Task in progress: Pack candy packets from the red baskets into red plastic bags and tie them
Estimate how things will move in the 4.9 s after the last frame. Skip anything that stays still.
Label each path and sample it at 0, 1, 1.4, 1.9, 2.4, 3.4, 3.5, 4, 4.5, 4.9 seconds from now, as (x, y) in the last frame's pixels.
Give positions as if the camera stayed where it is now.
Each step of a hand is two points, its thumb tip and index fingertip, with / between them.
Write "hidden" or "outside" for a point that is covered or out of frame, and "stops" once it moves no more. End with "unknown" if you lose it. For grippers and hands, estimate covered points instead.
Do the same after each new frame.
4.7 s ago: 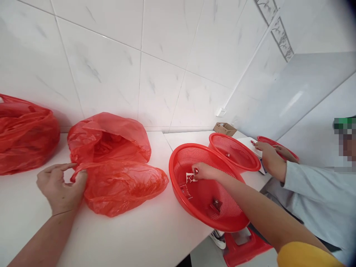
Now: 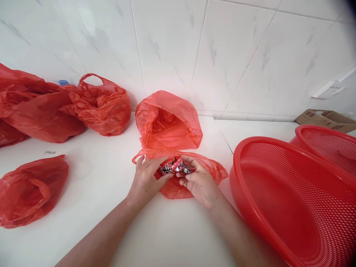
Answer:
large red candy packet with black character: (168, 167) hidden hidden hidden (171, 167) (182, 165) (181, 165) (174, 169) (172, 167) (171, 165)
small red candy with black and white label: (183, 168) (179, 169) (178, 169) (175, 173) (153, 158) (159, 160) (160, 163) (155, 171) stops
left hand: (170, 173)/(168, 160) (173, 176)/(177, 165) (172, 174)/(175, 166) (175, 178)/(175, 160) (155, 161)/(148, 150) (162, 165)/(157, 152) (165, 167)/(162, 157) (171, 172)/(162, 166) (174, 176)/(165, 159) (172, 174)/(163, 157)
right hand: (185, 177)/(183, 158) (184, 171)/(179, 162) (179, 175)/(177, 162) (178, 181)/(179, 159) (179, 176)/(175, 164) (181, 176)/(182, 158) (178, 177)/(180, 159) (172, 183)/(175, 166) (176, 172)/(176, 169) (185, 167)/(183, 165)

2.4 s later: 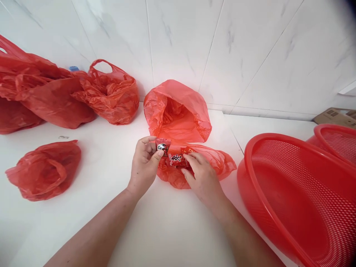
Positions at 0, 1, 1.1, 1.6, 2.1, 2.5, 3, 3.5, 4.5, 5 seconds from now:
large red candy packet with black character: (177, 159) (188, 157) (187, 157) (180, 160) (178, 158) (178, 157) (174, 155) stops
small red candy with black and white label: (162, 147) (167, 150) (169, 152) (164, 160) (164, 161) (163, 161) (159, 158) stops
small dark red candy packet: hidden hidden hidden hidden hidden hidden (192, 164) (192, 166) (193, 155) (192, 153)
left hand: (164, 150)/(157, 139) (171, 155)/(166, 142) (173, 157)/(171, 147) (179, 162)/(170, 156) (182, 166)/(173, 149) (180, 164)/(171, 147) (177, 160)/(166, 145) stops
right hand: (186, 167)/(182, 156) (188, 167)/(190, 149) (185, 168)/(188, 150) (180, 173)/(184, 157) (184, 163)/(184, 160) (193, 158)/(191, 156) (189, 169)/(189, 156) (189, 169)/(186, 159) (192, 165)/(188, 155) (195, 160)/(195, 149)

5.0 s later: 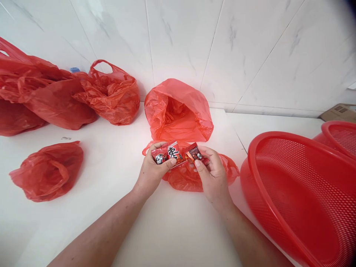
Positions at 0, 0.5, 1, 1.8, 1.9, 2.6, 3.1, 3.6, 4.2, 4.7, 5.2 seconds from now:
small red candy with black and white label: (160, 158) (160, 158) (160, 159) (160, 158) (160, 158) (160, 158) (161, 160) (164, 163) stops
small dark red candy packet: (194, 154) (192, 155) (192, 155) (192, 154) (192, 154) (192, 154) (196, 156) (197, 157) (201, 154) (200, 156) (210, 166)
right hand: (197, 160)/(196, 149) (194, 161)/(193, 148) (193, 161)/(193, 148) (193, 162)/(193, 149) (193, 162)/(193, 149) (193, 163)/(192, 149) (195, 161)/(197, 153) (194, 162)/(197, 153) (202, 156)/(199, 151) (203, 153)/(200, 152) (211, 151)/(198, 151)

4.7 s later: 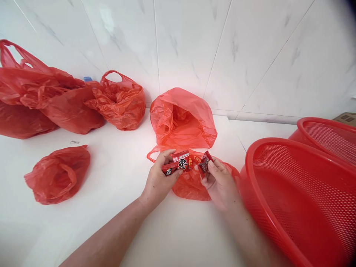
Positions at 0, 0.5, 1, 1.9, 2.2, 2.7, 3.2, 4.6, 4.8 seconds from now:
white candy packet with red hearts: hidden hidden hidden (176, 168) (176, 168) (176, 168) (176, 168) (175, 175) (176, 174)
large red candy packet with black character: (181, 161) (182, 160) (183, 161) (166, 150) (166, 150) (166, 150) (169, 153) (211, 174) (211, 174)
small red candy with black and white label: (169, 170) (167, 169) (168, 169) (156, 164) (156, 164) (156, 164) (159, 165) hidden hidden
small dark red candy packet: (205, 164) (218, 174) (218, 175) (210, 169) (204, 170) (200, 180) stops
left hand: (180, 169)/(175, 152) (182, 167)/(175, 151) (182, 168)/(175, 152) (169, 158)/(157, 144) (169, 158)/(158, 145) (168, 158)/(160, 148) (171, 160)/(165, 150) (172, 180)/(177, 165) (172, 178)/(179, 171)
right hand: (207, 161)/(204, 159) (216, 159)/(202, 159) (221, 158)/(196, 157) (202, 167)/(204, 170) (201, 170)/(199, 160) (174, 203)/(173, 203) (172, 209)/(167, 204) (181, 190)/(184, 169) (181, 189)/(184, 168)

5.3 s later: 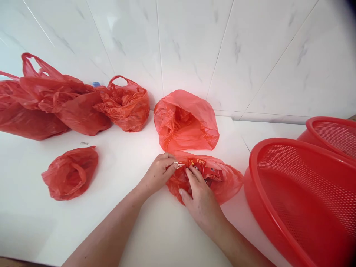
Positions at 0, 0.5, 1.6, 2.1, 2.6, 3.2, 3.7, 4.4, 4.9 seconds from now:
red plastic bag: (202, 179) (202, 179) (202, 179) (202, 179) (202, 179) (202, 179) (202, 179) (193, 183) (191, 182)
white candy packet with red hearts: (178, 165) (188, 173) (185, 168) (186, 168) (186, 167) (186, 167) (185, 166) (199, 157) (165, 169)
left hand: (177, 163)/(178, 173) (187, 176)/(185, 178) (174, 161)/(176, 166) (181, 167)/(180, 164) (183, 172)/(181, 155) (186, 176)/(182, 153) (185, 171)/(180, 152) (168, 159)/(164, 151) (163, 153)/(161, 142)
right hand: (185, 189)/(184, 168) (191, 174)/(190, 175) (188, 178)/(188, 183) (192, 172)/(191, 179) (188, 175)/(187, 180) (188, 175)/(188, 181) (186, 177)/(189, 182) (205, 169)/(202, 172) (215, 167)/(216, 157)

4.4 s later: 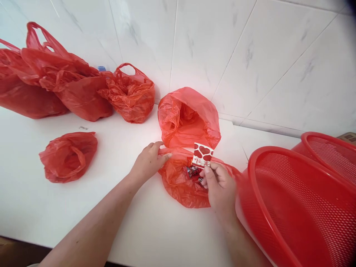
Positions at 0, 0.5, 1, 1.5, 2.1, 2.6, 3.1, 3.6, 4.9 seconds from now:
red plastic bag: (192, 179) (192, 178) (182, 169) (184, 179) (209, 210) (191, 177) (188, 166) (188, 166) (200, 174)
white candy packet with red hearts: (202, 156) (167, 163) (167, 163) (167, 163) hidden hidden hidden hidden hidden
left hand: (170, 154)/(166, 146) (167, 147)/(165, 136) (153, 141)/(148, 128) (160, 143)/(157, 122) (123, 107)/(121, 67) (161, 185)/(166, 139) (179, 168)/(174, 169) (174, 167)/(173, 161) (174, 142)/(177, 143)
right hand: (207, 168)/(204, 170) (217, 166)/(219, 157) (209, 167)/(222, 152) (221, 166)/(221, 177) (338, 144)/(331, 130) (219, 174)/(241, 157) (230, 188)/(250, 175) (223, 158)/(232, 151) (246, 156)/(226, 151)

